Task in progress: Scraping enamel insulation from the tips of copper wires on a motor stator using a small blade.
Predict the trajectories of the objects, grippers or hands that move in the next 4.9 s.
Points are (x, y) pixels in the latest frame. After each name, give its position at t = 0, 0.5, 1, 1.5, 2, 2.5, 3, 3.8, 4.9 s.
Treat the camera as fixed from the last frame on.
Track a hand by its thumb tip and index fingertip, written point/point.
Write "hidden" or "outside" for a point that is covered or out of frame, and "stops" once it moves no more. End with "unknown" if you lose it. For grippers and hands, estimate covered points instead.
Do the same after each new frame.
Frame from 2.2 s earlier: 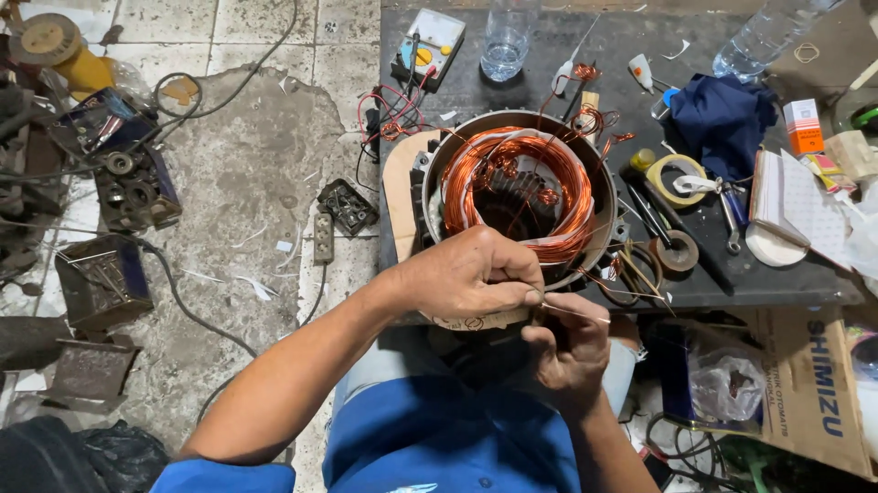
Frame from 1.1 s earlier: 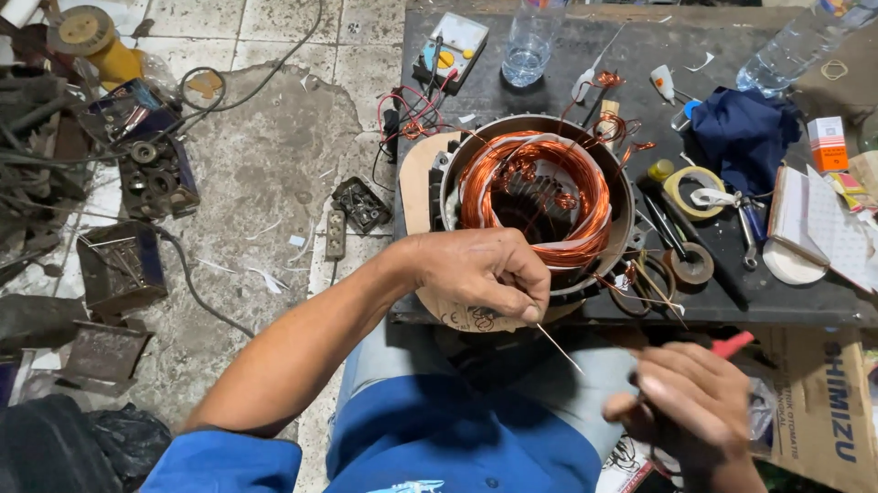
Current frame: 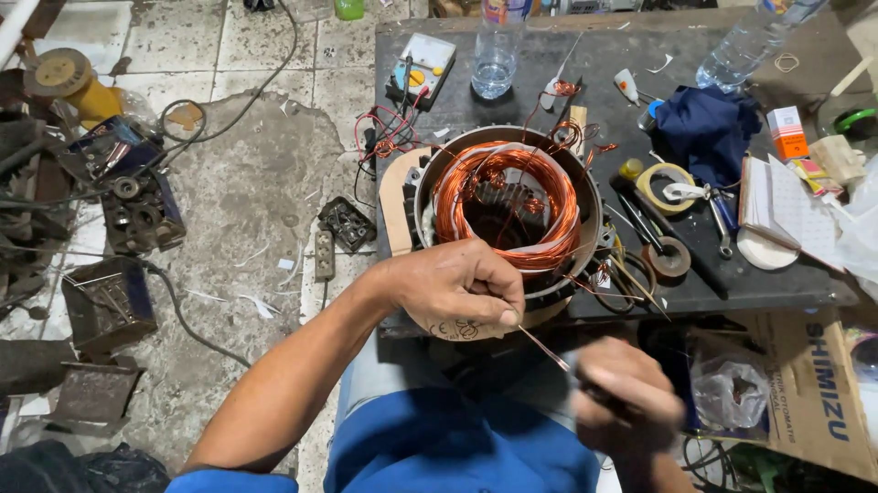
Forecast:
red utility knife: (604, 394) (639, 395) (646, 404) (627, 365) (614, 332) (611, 336) (614, 339) (694, 297) (689, 312)
copper wire lead: (539, 345) (525, 327) (507, 306) hidden hidden hidden hidden hidden hidden
copper wire lead: hidden hidden hidden (607, 295) (594, 278) (596, 266) (599, 276) (628, 251) (663, 270)
left hand: (515, 323)/(511, 327) (495, 270)/(519, 245) (515, 295)/(454, 275) (523, 488)/(459, 471) (564, 268)/(570, 233) (576, 272)/(591, 254) (549, 253)/(563, 251) (618, 256)/(621, 253) (632, 263)/(655, 265)
right hand: (583, 391)/(606, 373) (653, 365)/(644, 376) (657, 369)/(643, 384) (622, 324)/(638, 298) (626, 265)/(619, 265) (627, 257)/(616, 265) (645, 261)/(628, 267) (683, 217)/(669, 225) (689, 267)/(691, 268)

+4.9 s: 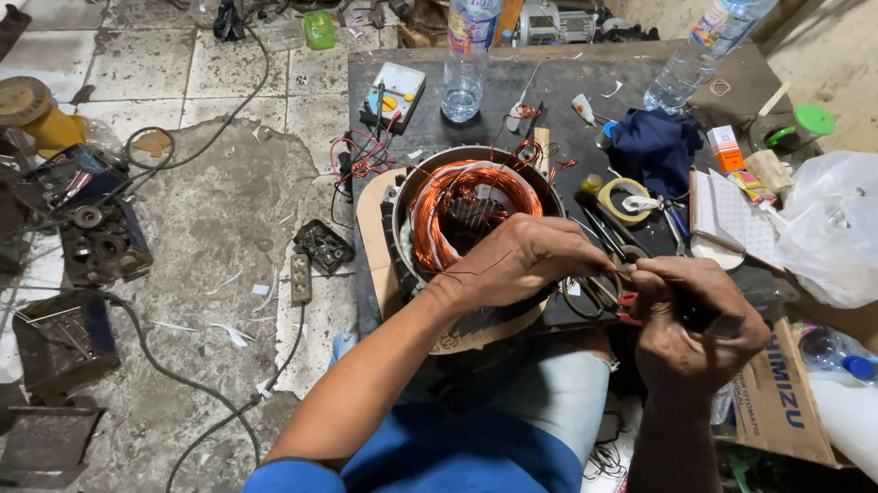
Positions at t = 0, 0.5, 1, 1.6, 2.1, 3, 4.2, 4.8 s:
red utility knife: (645, 305) (667, 333) (634, 333) (665, 341) (628, 341) (601, 314) (589, 384) (563, 376)
copper wire lead: (620, 270) (616, 270) (600, 275) (644, 287) (611, 271) (625, 257) (577, 281) (578, 304)
left hand: (593, 264)/(613, 265) (604, 279)/(617, 275) (598, 274)/(600, 271) (601, 278)/(612, 274) (599, 266)/(607, 262) (600, 258)/(607, 254) (568, 293)/(573, 296) (569, 298)/(574, 299)
right hand: (642, 265)/(643, 266) (618, 268)/(633, 267) (610, 267)/(612, 278) (697, 282)/(686, 298) (630, 278)/(629, 278) (618, 249)/(613, 253) (619, 323)/(587, 281) (582, 316)/(578, 304)

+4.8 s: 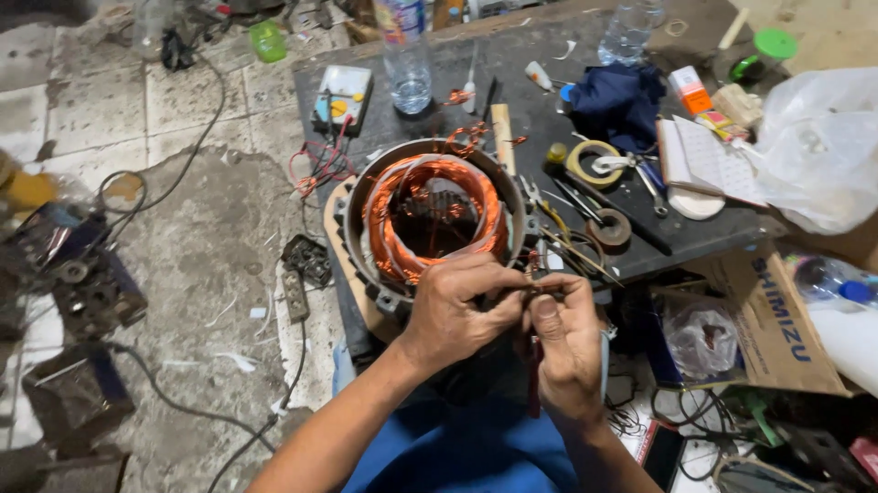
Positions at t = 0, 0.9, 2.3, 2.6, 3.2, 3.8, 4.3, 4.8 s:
red utility knife: (534, 363) (639, 335) (556, 362) (533, 357) (550, 372) (542, 346) (555, 328) (581, 343)
copper wire lead: (539, 286) (518, 272) (538, 286) (540, 283) (537, 289) (535, 277) (534, 267) (538, 267)
left hand: (524, 284)/(530, 284) (513, 279)/(511, 280) (526, 298)/(522, 290) (526, 285)/(523, 282) (523, 281)/(506, 293) (511, 276)/(515, 278) (510, 272)/(514, 275) (514, 279)/(513, 276)
right hand: (543, 299)/(541, 286) (675, 268)/(666, 268) (564, 290)/(559, 288) (564, 293)/(553, 285) (558, 293)/(544, 289) (551, 303)/(544, 278) (587, 281)/(577, 258) (617, 265)/(593, 263)

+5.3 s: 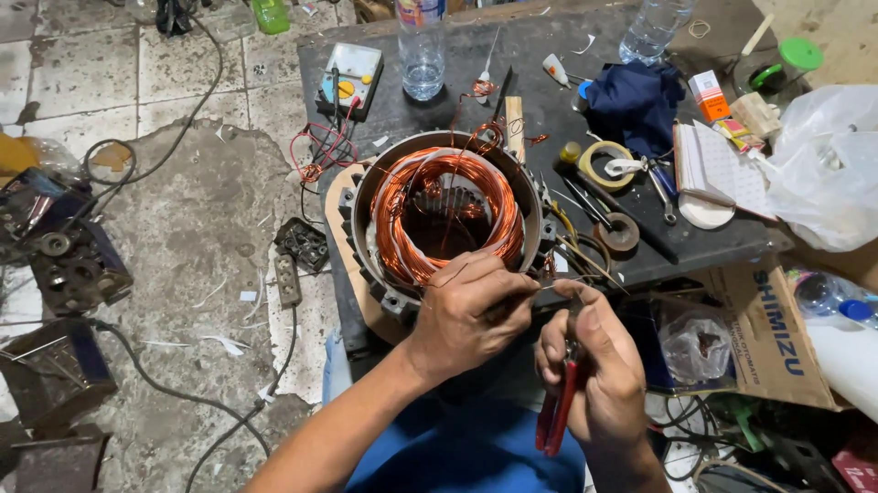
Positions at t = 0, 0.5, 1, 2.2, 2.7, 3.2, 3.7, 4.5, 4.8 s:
red utility knife: (564, 383) (619, 352) (580, 365) (584, 355) (536, 319) (648, 318) (537, 339) (625, 337) (548, 359)
copper wire lead: (551, 286) (557, 286) (553, 289) (541, 306) (557, 288) (551, 282) stops
left hand: (538, 295)/(530, 287) (527, 297)/(530, 292) (528, 293)/(529, 290) (529, 287)/(530, 295) (528, 292)/(533, 291) (520, 284)/(528, 286) (524, 287)/(527, 287) (524, 284)/(524, 283) (532, 292)/(528, 282)
right hand: (588, 308)/(557, 290) (655, 275)/(633, 284) (610, 280)/(586, 279) (530, 321)/(549, 321) (556, 317)/(540, 270) (698, 272)/(671, 264) (559, 298)/(555, 285) (674, 271)/(652, 275) (560, 298)/(550, 283)

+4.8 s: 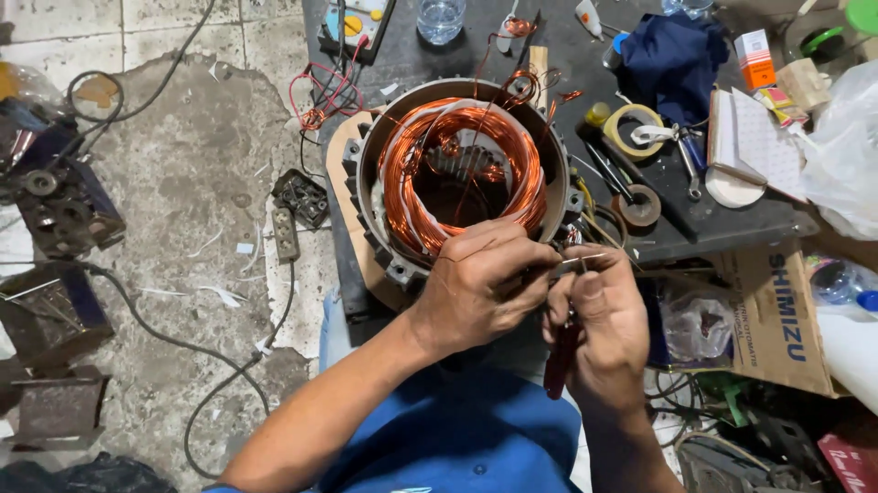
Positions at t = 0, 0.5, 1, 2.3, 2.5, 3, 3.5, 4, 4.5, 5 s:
red utility knife: (565, 342) (609, 351) (613, 356) (592, 316) (582, 328) (559, 304) (556, 335) (579, 332) (643, 301) (623, 321)
right hand: (586, 278)/(572, 259) (654, 267)/(619, 261) (662, 260)/(627, 248) (585, 253)/(587, 271) (641, 285)/(562, 252) (580, 285)/(579, 269) (578, 274)/(567, 263) (634, 291)/(611, 258) (719, 276)/(698, 257) (659, 294)/(666, 265)

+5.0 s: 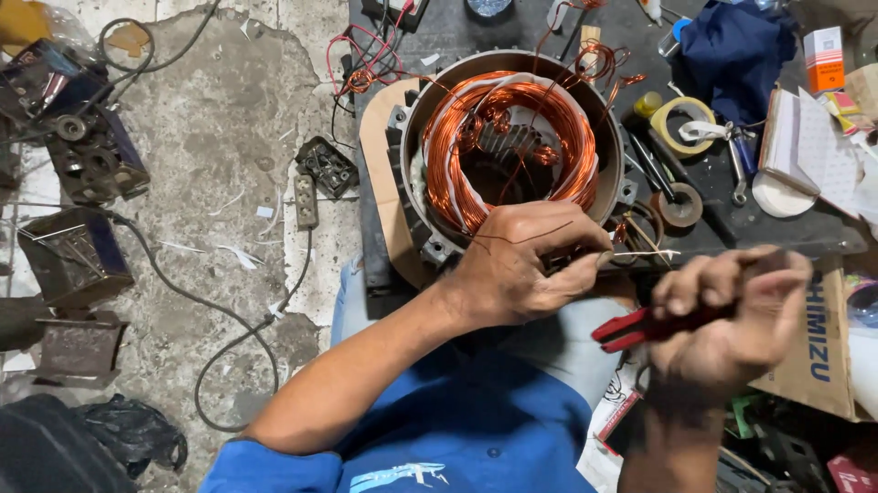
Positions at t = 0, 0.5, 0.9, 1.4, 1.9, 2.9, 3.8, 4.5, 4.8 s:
red utility knife: (672, 319) (643, 336) (633, 336) (630, 348) (606, 283) (662, 302) (630, 318) (707, 305) (643, 305)
copper wire lead: (642, 253) (644, 254) (645, 248) (639, 255) (639, 260) (652, 253) (651, 254) (654, 255) (623, 253)
right hand: (717, 295)/(729, 265) (719, 247)/(685, 254) (698, 257)/(654, 247) (666, 257)/(641, 252) (592, 290)/(618, 246) (731, 277)/(732, 257) (702, 263)/(675, 249) (774, 283)/(768, 262) (622, 264)/(643, 247)

